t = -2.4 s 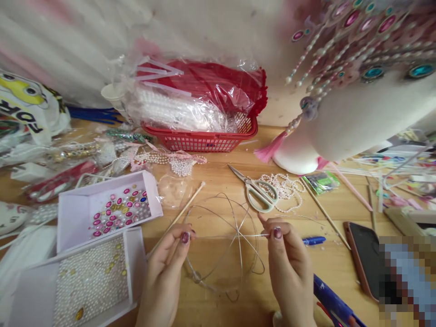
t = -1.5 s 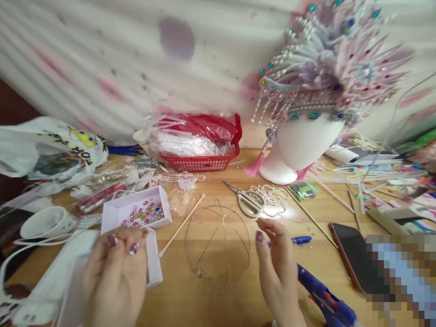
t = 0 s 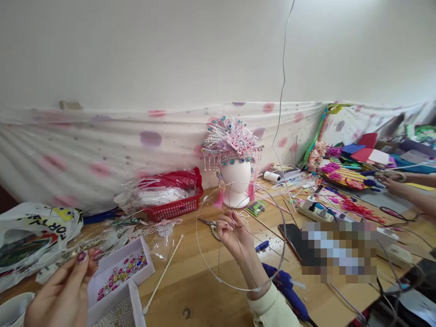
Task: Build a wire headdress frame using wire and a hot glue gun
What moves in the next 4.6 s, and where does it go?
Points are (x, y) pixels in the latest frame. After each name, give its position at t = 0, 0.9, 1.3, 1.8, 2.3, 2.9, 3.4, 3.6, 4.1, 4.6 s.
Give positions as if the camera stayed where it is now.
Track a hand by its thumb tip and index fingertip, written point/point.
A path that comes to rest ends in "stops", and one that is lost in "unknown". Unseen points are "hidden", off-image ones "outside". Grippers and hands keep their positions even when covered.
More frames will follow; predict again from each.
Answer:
dome-shaped wire frame: (240, 234) (237, 236) (228, 250) (211, 286) (202, 285) stops
length of thin silver wire: hidden hidden hidden (177, 237) (192, 269) (184, 272) (193, 248) (195, 249) (195, 257) (196, 261)
right hand: (229, 210)/(234, 215) (231, 211)/(234, 214) (236, 220)/(233, 226) (201, 252)/(205, 263) (224, 258)/(220, 253) (214, 264)/(212, 270) (223, 252)/(216, 250) (222, 254)/(218, 254) stops

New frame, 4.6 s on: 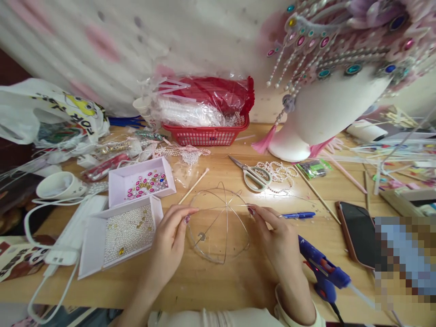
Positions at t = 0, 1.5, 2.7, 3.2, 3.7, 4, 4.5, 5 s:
length of thin silver wire: (221, 207) (218, 210) (223, 204) (229, 201) (230, 228) (222, 263) (224, 305) (234, 306)
left hand: (188, 218)/(198, 213) (182, 221)/(193, 213) (187, 219)/(199, 206) (187, 223)/(197, 203) (188, 249)/(192, 223) (183, 266)/(183, 240) (182, 301)/(185, 270) (191, 306)/(202, 294)
right hand: (255, 213)/(246, 209) (252, 213)/(242, 210) (259, 217)/(253, 213) (263, 226)/(256, 216) (272, 260)/(263, 248) (269, 286)/(261, 275) (281, 326)/(260, 281) outside/(267, 326)

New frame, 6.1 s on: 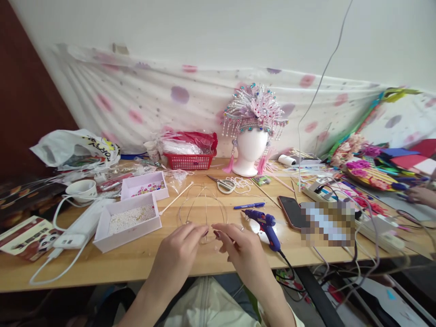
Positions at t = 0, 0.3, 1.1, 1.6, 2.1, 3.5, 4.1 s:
left hand: (197, 233)/(209, 231) (201, 231)/(209, 230) (190, 232)/(204, 235) (198, 231)/(205, 238) (192, 226)/(199, 230) (203, 229)/(212, 227) (203, 227)/(216, 229)
right hand: (220, 233)/(210, 231) (216, 229)/(209, 231) (223, 230)/(210, 236) (220, 230)/(208, 235) (226, 220)/(215, 223) (223, 230)/(217, 231) (231, 237)/(221, 239)

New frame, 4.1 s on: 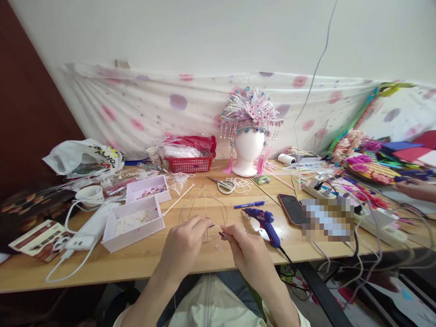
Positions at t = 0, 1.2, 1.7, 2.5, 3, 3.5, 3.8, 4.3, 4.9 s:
length of thin silver wire: (215, 225) (213, 210) (210, 211) (201, 213) (198, 208) (200, 208) (201, 203) (204, 209) (209, 209)
left hand: (202, 224)/(214, 225) (199, 208)/(200, 215) (195, 222)/(194, 227) (176, 217)/(177, 229) (165, 216)/(171, 231) (178, 213)/(179, 229) (186, 206)/(192, 194) (193, 208)/(204, 208) (202, 208)/(207, 211)
right hand: (229, 233)/(219, 235) (243, 222)/(237, 219) (234, 221)/(224, 216) (227, 226)/(218, 224) (225, 214)/(219, 215) (236, 213)/(225, 211) (228, 222)/(220, 231) (225, 227)/(222, 245) (224, 221)/(213, 217)

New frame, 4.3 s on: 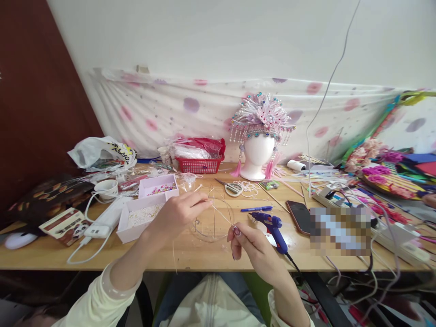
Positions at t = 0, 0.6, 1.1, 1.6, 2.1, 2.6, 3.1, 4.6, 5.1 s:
length of thin silver wire: (214, 208) (218, 208) (217, 208) (214, 200) (214, 199) (217, 200) (222, 212) (214, 186) (212, 188)
left hand: (204, 205)/(214, 207) (213, 207)/(216, 210) (209, 205)/(216, 210) (203, 197)/(208, 200) (195, 197)/(198, 203) (203, 208)/(199, 217) (228, 216)/(218, 235) (198, 194)/(197, 193) (196, 198)/(195, 194)
right hand: (234, 227)/(229, 244) (233, 221)/(222, 216) (236, 224)/(224, 221) (238, 221)/(230, 217) (239, 214)/(233, 217) (237, 209)/(231, 211) (232, 216)/(223, 215) (230, 193)/(231, 194) (227, 197)/(229, 195)

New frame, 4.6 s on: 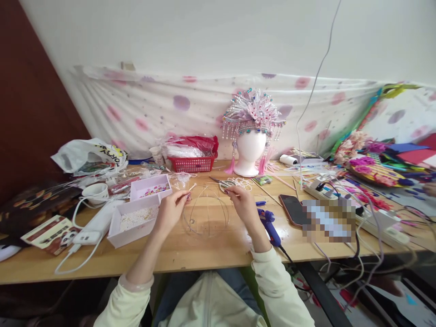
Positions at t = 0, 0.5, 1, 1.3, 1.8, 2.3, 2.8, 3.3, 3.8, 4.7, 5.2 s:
length of thin silver wire: (208, 184) (206, 187) (207, 197) (207, 197) (207, 197) (207, 196) (207, 197) (208, 197) (207, 197) (207, 194) (206, 187)
right hand: (224, 191)/(225, 191) (222, 195)/(223, 193) (222, 196)/(222, 192) (222, 198)/(223, 193) (222, 197)/(222, 194) (222, 198)/(222, 194) (222, 198)/(222, 194) (223, 198)/(224, 194) (222, 198)/(223, 194) (228, 197)/(222, 196) (230, 201)/(222, 197)

